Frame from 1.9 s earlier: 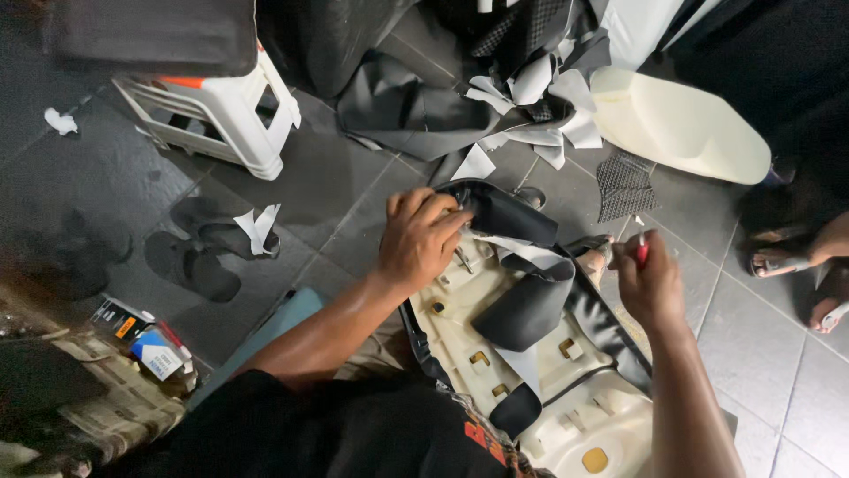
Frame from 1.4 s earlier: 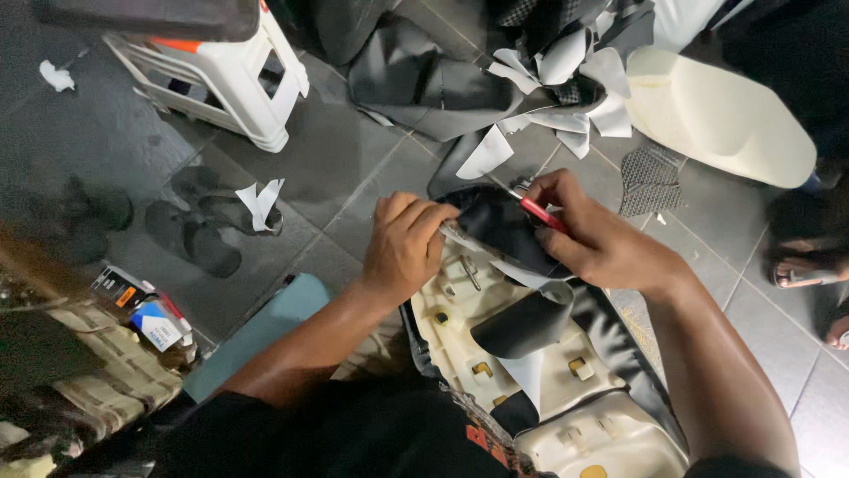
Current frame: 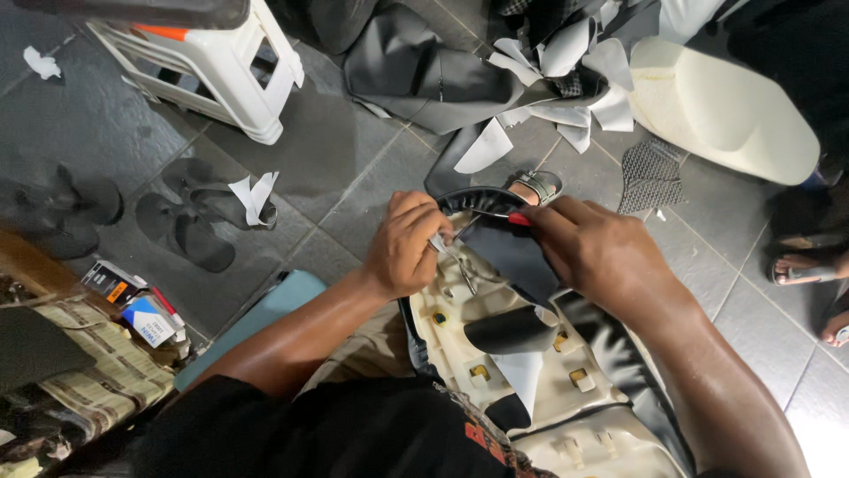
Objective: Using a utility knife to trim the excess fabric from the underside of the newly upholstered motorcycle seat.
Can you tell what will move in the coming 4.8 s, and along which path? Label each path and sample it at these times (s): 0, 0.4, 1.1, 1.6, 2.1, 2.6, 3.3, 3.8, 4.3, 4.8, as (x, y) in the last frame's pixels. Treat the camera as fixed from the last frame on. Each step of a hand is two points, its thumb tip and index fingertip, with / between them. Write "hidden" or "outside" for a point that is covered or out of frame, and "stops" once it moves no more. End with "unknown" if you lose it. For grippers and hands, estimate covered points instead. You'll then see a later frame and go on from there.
motorcycle seat with cream base and black cover: (547, 369) (542, 371) (537, 366) (538, 370) (548, 372) (559, 373) (569, 381) (587, 400) (593, 423) (605, 452)
red utility knife: (517, 218) (512, 219) (549, 233) (545, 237) (543, 237) (540, 244) (567, 279) (584, 304) (604, 346) (626, 384)
strip of excess black vinyl: (511, 272) (517, 274) (506, 274) (514, 277) (516, 288) (517, 291) (495, 319) (464, 319) (458, 338) (470, 367)
left hand: (434, 233)/(445, 251) (463, 241)/(468, 260) (479, 259)/(435, 261) (473, 239)/(477, 223) (500, 266)/(494, 263) (509, 278)/(487, 284) (482, 293)/(449, 298) (449, 286)/(419, 279) (441, 292)/(406, 289) (431, 353)/(391, 358)
right hand: (546, 245)/(532, 225) (540, 244)/(526, 225) (561, 258)/(552, 239) (556, 261)/(549, 242) (556, 264)/(548, 242) (557, 270)/(548, 254) (580, 307)/(577, 288) (598, 333)/(595, 318) (613, 374)/(614, 370) (631, 409)/(629, 392)

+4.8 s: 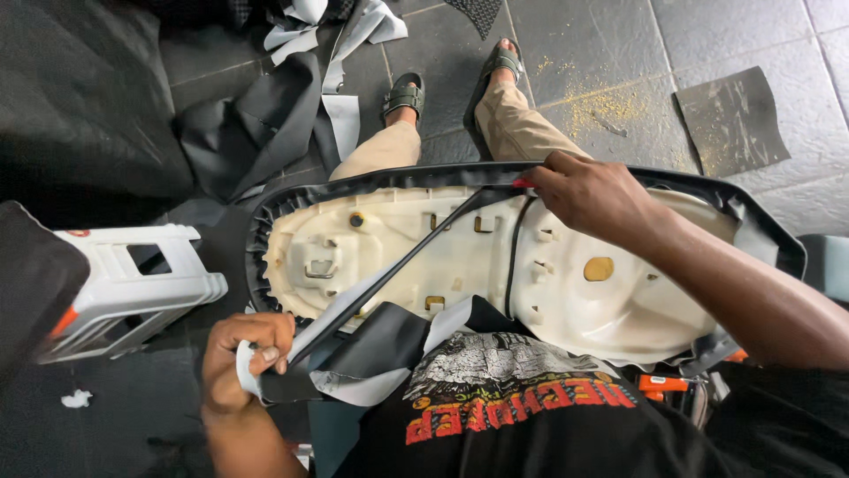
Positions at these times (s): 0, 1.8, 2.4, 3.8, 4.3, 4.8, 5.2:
motorcycle seat with cream base and black cover: (511, 263) (467, 226) (451, 234) (453, 237) (396, 194) (358, 164) (335, 147)
red utility knife: (521, 183) (700, 164) (512, 164) (629, 196) (577, 253) (442, 209) (272, 153)
strip of excess black vinyl: (345, 325) (319, 244) (331, 253) (477, 203) (560, 216) stops
left hand: (278, 359)/(279, 383) (458, 209)/(449, 211) (472, 193)/(441, 207) (409, 252)/(378, 264) unknown
right hand: (542, 196)/(531, 184) (678, 198)/(709, 149) (575, 192)/(521, 165) (713, 242)/(639, 191) (642, 299)/(558, 254) (595, 288)/(495, 181) (325, 219)/(234, 134)

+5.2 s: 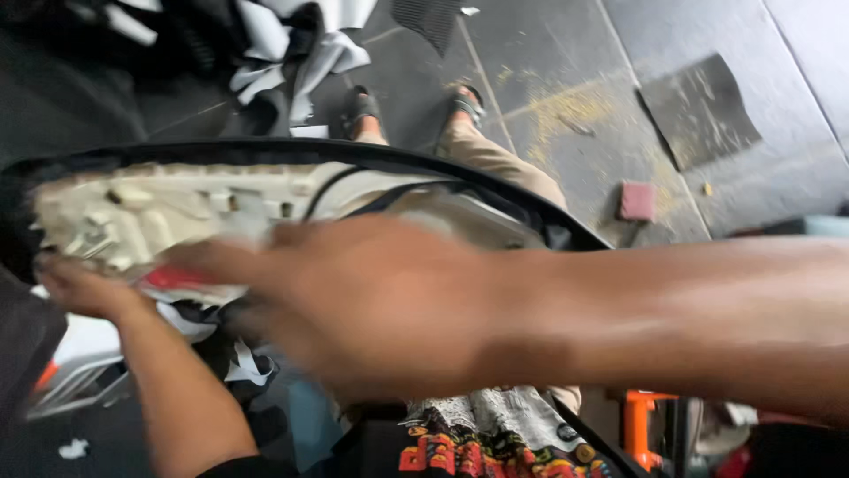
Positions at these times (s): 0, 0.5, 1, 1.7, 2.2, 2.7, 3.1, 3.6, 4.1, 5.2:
motorcycle seat with cream base and black cover: (305, 199) (260, 265) (280, 264) (273, 263) (278, 265) (283, 265) (301, 265) (334, 268) (343, 296) (340, 277)
red utility knife: (172, 278) (529, 224) (551, 239) (531, 243) (519, 241) (532, 254) (540, 260) (574, 287) (600, 307) (613, 305)
strip of excess black vinyl: (391, 199) (362, 215) (396, 227) (392, 239) (393, 233) (406, 245) (455, 260) (453, 288) (454, 294) (606, 310)
left hand: (68, 245)/(91, 251) (424, 240)/(407, 224) (466, 234)/(439, 227) (449, 246)/(446, 241) (442, 243)/(436, 244) (432, 269)/(428, 262) (440, 287)/(436, 286) (387, 304)/(381, 310) (351, 288)/(345, 297) (543, 290)/(557, 299)
right hand: (224, 346)/(139, 256) (577, 277)/(547, 226) (617, 301)/(560, 248) (595, 300)/(522, 247) (579, 291)/(511, 244) (590, 311)/(521, 258) (593, 319)/(523, 265) (623, 344)/(560, 291) (634, 358)/(592, 307) (629, 340)/(605, 313)

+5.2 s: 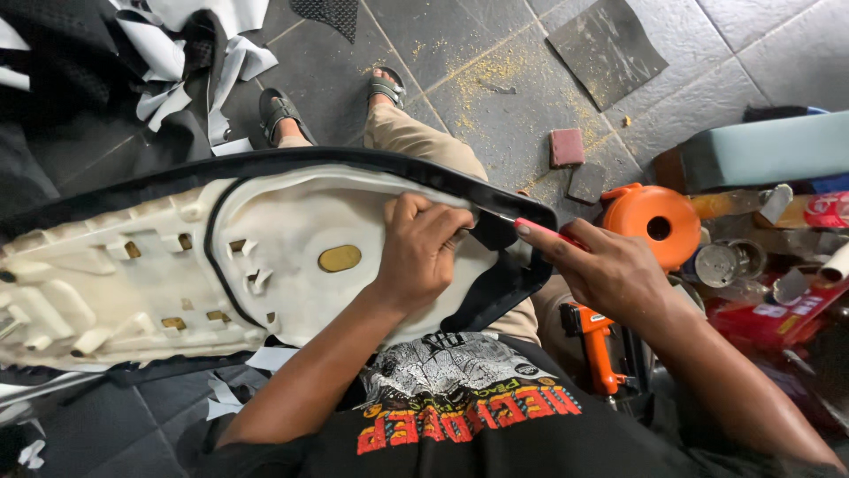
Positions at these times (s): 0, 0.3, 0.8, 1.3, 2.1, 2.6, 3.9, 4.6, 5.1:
motorcycle seat with cream base and black cover: (252, 266) (265, 264) (271, 257) (263, 266) (271, 258) (265, 260) (267, 260) (268, 259) (280, 252)
red utility knife: (533, 230) (530, 224) (548, 233) (563, 252) (574, 257) (568, 242) (565, 244) (601, 235) (590, 237)
strip of excess black vinyl: (488, 231) (491, 234) (496, 248) (500, 274) (505, 264) (508, 249) (497, 260) (523, 258) (524, 251)
left hand: (459, 231)/(475, 236) (469, 240)/(473, 248) (478, 268)/(480, 272) (491, 303)/(495, 304) (483, 276)/(497, 282) (508, 259)/(492, 239) (501, 274)/(492, 272) (528, 226)/(520, 240) (525, 227)/(517, 234)
right hand: (554, 259)/(527, 239) (561, 262)/(530, 236) (574, 266)/(544, 241) (580, 280)/(557, 264) (586, 290)/(570, 273) (580, 275)/(564, 254) (591, 277)/(570, 254) (617, 278)/(609, 249) (612, 279)/(599, 246)

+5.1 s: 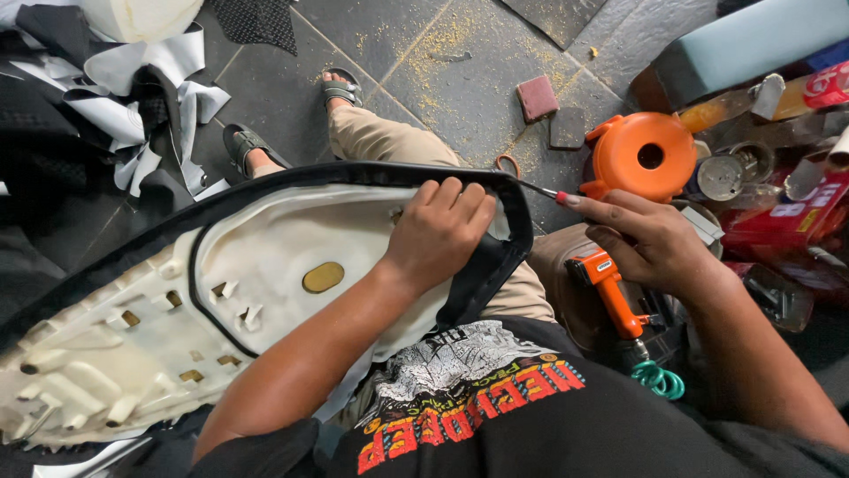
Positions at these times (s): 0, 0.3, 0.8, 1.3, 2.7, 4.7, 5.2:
motorcycle seat with cream base and black cover: (249, 303) (250, 304) (248, 302) (253, 293) (261, 261) (268, 263) (308, 209)
red utility knife: (561, 198) (534, 207) (542, 206) (572, 266) (530, 257) (547, 222) (521, 176)
strip of excess black vinyl: (494, 232) (493, 231) (478, 235) (361, 267) (382, 260) (406, 248) (406, 248)
left hand: (488, 209)/(483, 217) (477, 224)/(492, 218) (484, 245)/(473, 246) (497, 232)/(493, 240) (504, 232)/(507, 229) (466, 130)/(434, 78) unknown
right hand: (595, 235)/(572, 206) (568, 238)/(540, 216) (577, 237)/(548, 214) (598, 312)/(580, 251) (539, 313)/(533, 255) (489, 258)/(527, 244) (488, 179)/(511, 177)

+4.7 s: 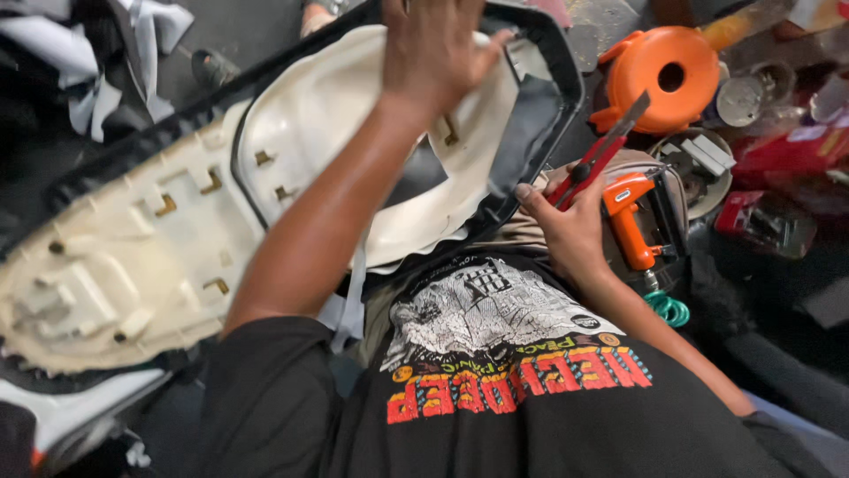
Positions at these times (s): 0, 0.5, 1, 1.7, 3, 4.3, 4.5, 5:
motorcycle seat with cream base and black cover: (279, 193) (318, 129) outside (335, 229) (238, 272) (251, 270) (228, 295) (295, 246)
red utility knife: (597, 157) (577, 100) (420, 57) outside (31, 252) (142, 143) (136, 150) (147, 149)
strip of excess black vinyl: (414, 175) (414, 175) (414, 175) (414, 175) (236, 137) (238, 221) (219, 192) (278, 139)
right hand: (526, 195)/(568, 181) (540, 102)/(561, 101) unknown

